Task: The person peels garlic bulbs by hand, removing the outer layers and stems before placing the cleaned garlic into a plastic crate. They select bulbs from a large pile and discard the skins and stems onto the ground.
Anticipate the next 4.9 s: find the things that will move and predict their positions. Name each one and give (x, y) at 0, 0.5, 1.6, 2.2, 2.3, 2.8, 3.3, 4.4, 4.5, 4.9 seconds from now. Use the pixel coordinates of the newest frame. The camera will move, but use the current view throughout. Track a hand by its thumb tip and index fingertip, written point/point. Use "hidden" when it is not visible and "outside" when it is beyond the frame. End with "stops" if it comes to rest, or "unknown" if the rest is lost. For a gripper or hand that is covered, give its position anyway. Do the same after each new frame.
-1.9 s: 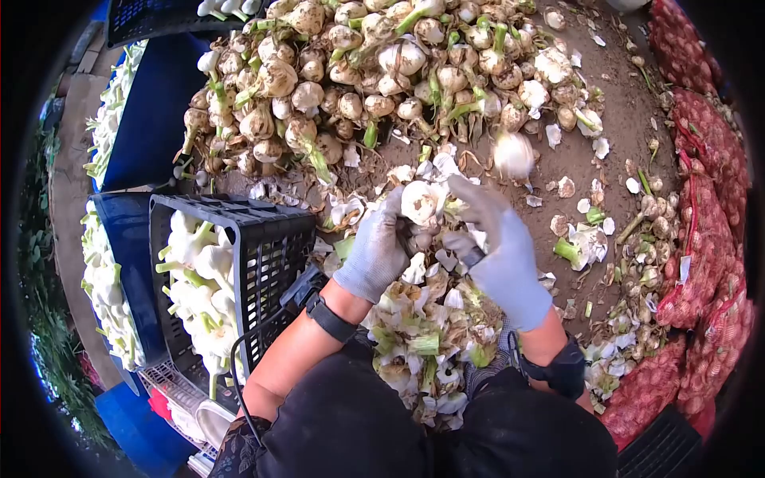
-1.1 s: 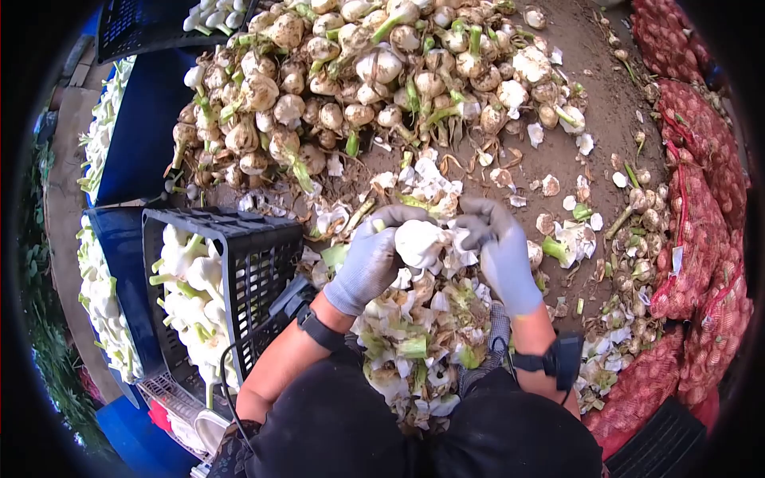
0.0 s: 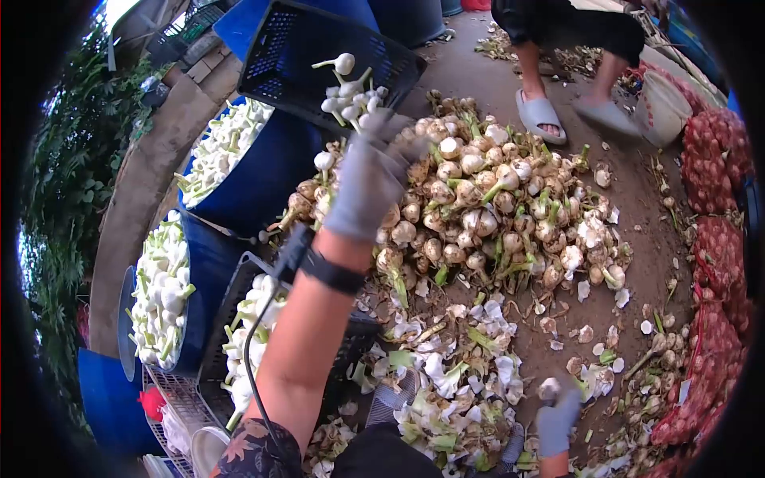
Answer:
small knife with dark handle: hidden hidden (519, 377) (508, 383) (505, 389) (493, 400) hidden hidden hidden (515, 379)
large garlic bulb with thick green stem: (550, 390) (521, 389) (493, 363) (481, 362) (482, 360) (474, 366) (452, 342) (470, 369) (473, 367) (322, 292)
left hand: (384, 126)/(404, 120) (509, 391)/(513, 364) (480, 371)/(496, 340) (474, 346)/(494, 342) (483, 366)/(495, 361) (485, 375)/(489, 353) (438, 316)/(466, 324) (478, 365)/(490, 351) (466, 345)/(485, 331) (314, 300)/(321, 281)
right hand: (544, 392)/(546, 373) (515, 406)/(535, 368) (511, 362)/(500, 364) (506, 370)/(508, 369) (501, 372)/(500, 369) (485, 386)/(479, 372) (471, 454)/(453, 446) (503, 360)/(505, 357) (503, 371)/(505, 368) (523, 373)/(520, 366)

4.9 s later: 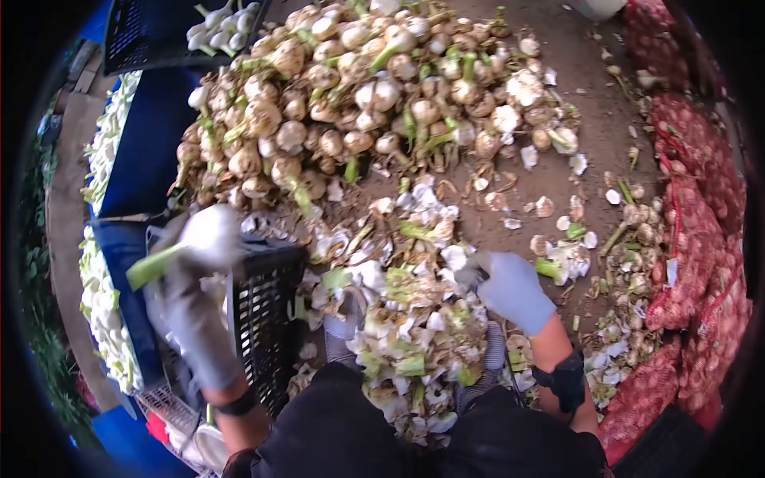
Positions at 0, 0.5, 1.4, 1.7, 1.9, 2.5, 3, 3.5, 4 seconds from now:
small knife with dark handle: (471, 275) (469, 272) (463, 266) (446, 262) (446, 263) (445, 270) (444, 293) (442, 221) (437, 165)
large garlic bulb with thick green stem: (213, 237) (209, 293) stops
dirty garlic bulb with long stem: (488, 143) (491, 156) (396, 243) (409, 269) (406, 263) (398, 251) (400, 261) (326, 235) (162, 289)
small garlic bulb with green stem: (464, 134) (464, 134) (464, 134) (464, 134) (464, 134) (464, 134) (464, 134) (464, 134) (434, 188)
left hand: (174, 253)/(181, 226) (381, 230)/(383, 203) (395, 249)/(400, 214) (418, 294)/(413, 236) (420, 293)/(410, 234) (406, 268)/(400, 230) (416, 274)/(415, 243) (282, 216)/(327, 204) (221, 281)/(202, 239)
right hand: (478, 266)/(473, 257) (484, 173)/(490, 149) (447, 244)/(435, 250) (428, 247)/(423, 260) (427, 249)/(421, 261) (430, 263)/(420, 248) (425, 293)/(411, 277) (437, 350)/(435, 339) (449, 195)/(436, 179)

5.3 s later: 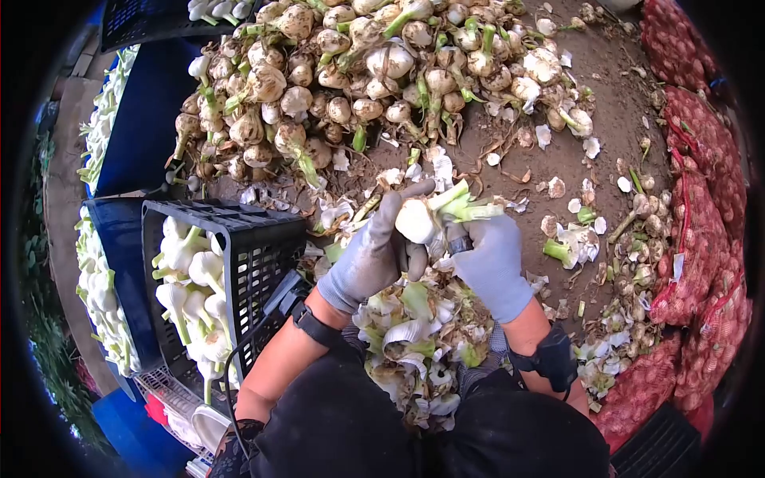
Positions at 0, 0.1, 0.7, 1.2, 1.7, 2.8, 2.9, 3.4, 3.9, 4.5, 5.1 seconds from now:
small knife with dark handle: (458, 240) (457, 240) (474, 217) (513, 239) (467, 303) (467, 240) (467, 237) (465, 240) (464, 243) hidden hidden
small garlic bulb with green stem: (417, 220) (416, 218) (417, 231) (411, 228) (442, 224) (378, 172) (344, 97) hidden hidden hidden hidden
round garlic bulb with stem: hidden hidden hidden hidden hidden (457, 218) (457, 218) (437, 230) (427, 236) (412, 226) (399, 248)
left hand: (394, 201)/(431, 195) (399, 205)/(427, 189) (427, 251)/(421, 202) (389, 196)/(434, 197) (433, 191)/(468, 203) (346, 152)/(365, 139) (291, 104)/(329, 88) (429, 227)/(425, 198) (438, 262)/(436, 205) (422, 225)/(434, 204) (379, 236)/(392, 225)
right hand: (448, 222)/(454, 224) (446, 217)/(444, 207) (477, 209)/(474, 206) (484, 228)/(473, 204) (432, 315)/(423, 281) (445, 313)/(422, 297) (471, 275)/(453, 250) (459, 239)/(458, 219) (454, 235)/(441, 239) (445, 242)/(440, 225) (437, 258)/(436, 243)

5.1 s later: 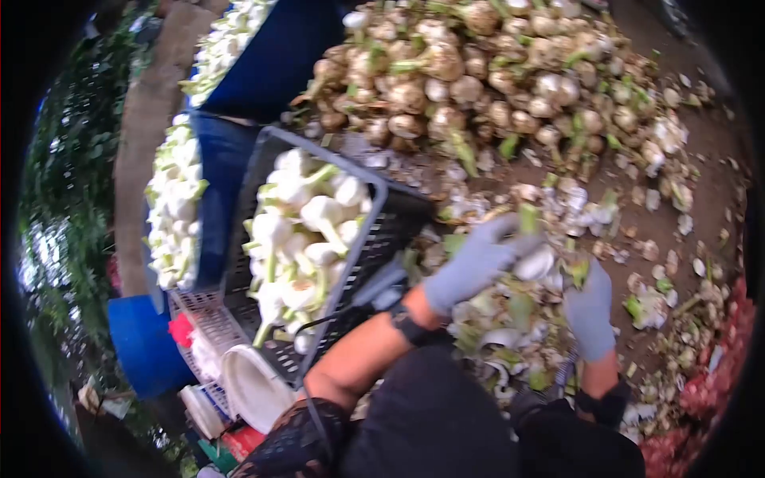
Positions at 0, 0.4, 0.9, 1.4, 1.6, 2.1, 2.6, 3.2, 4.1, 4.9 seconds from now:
round garlic bulb with stem: (533, 258) (472, 211) (257, 259) hidden hidden hidden hidden hidden hidden hidden
garlic bulb with curved green stem: hidden hidden hidden hidden (636, 246) (636, 246) (636, 246) (636, 246) (635, 244) (539, 204)
left hand: (539, 241)/(545, 236) (455, 190)/(476, 184) (273, 337)/(269, 314) (484, 390)/(506, 357) (451, 394)/(464, 377) (396, 388)/(393, 383) (454, 329)/(451, 324) (427, 356)/(429, 349) (554, 251)/(549, 216) (558, 225)/(553, 174)
right hand: (559, 278)/(561, 265) (549, 337)/(538, 320) (505, 340)/(500, 327) (560, 336)/(552, 322) (599, 338)/(596, 321) (639, 477)/(653, 458) (679, 387)/(685, 370) (636, 387)/(638, 372) (629, 243)/(624, 231) (566, 201)/(557, 219)

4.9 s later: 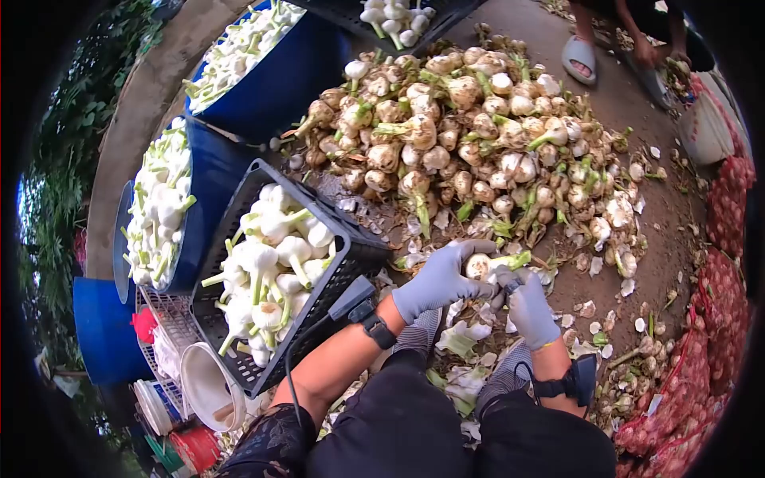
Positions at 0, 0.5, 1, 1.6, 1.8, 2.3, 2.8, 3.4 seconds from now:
small knife with dark handle: (510, 283) hidden hidden hidden (506, 259) (510, 283) (513, 289) hidden
garlic bulb with curved green stem: (480, 266) (471, 259) (460, 276) (247, 234) (282, 204) stops
dirty garlic bulb with green stem: hidden hidden hidden (500, 253) (500, 262) (486, 272) (485, 271) (482, 260)
left hand: (489, 288)/(493, 247) (469, 270)/(463, 237) (457, 265)/(458, 264) (270, 237)/(251, 206) (437, 273)/(436, 229) (490, 295)/(497, 248) (494, 294)/(497, 247) (471, 250)/(466, 225)
right hand: (501, 270)/(491, 282) (488, 271)/(481, 264) (480, 290)/(480, 281) (502, 294)/(493, 276) (509, 275)/(500, 260) (503, 272)/(492, 270) (504, 274)/(498, 288) (495, 279)/(485, 271)

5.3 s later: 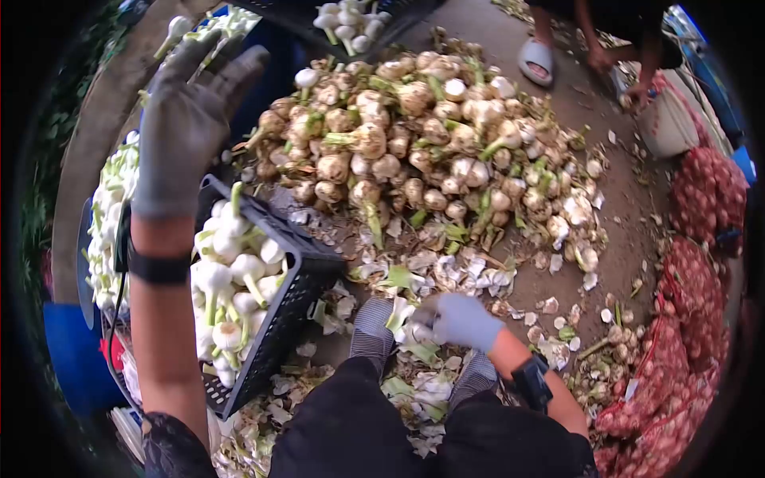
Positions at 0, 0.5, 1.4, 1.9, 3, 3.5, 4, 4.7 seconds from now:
small knife with dark handle: hidden hidden (474, 291) (477, 286) (468, 310) (518, 275) (554, 246) (495, 300)
small garlic bulb with slender stem: hidden (436, 246) (446, 276) (449, 265) (446, 276) (442, 257) outside hidden
small pale garlic bulb: (557, 226) (557, 226) (557, 226) (557, 226) (557, 226) (557, 226) (560, 227) (470, 290)
left hand: (209, 70)/(238, 39) (422, 261)/(423, 258) (449, 292)/(452, 261) (450, 258)/(459, 260) (452, 295)/(461, 257) (429, 249)/(442, 230) (475, 95)/(474, 70) (479, 306)/(489, 265)
right hand: (429, 313)/(425, 306) (448, 253)/(442, 243) (466, 277)/(456, 286) (466, 277)/(461, 273) (469, 309)/(462, 287) (478, 313)/(470, 301) (553, 238)/(567, 227) (488, 294)/(477, 283)

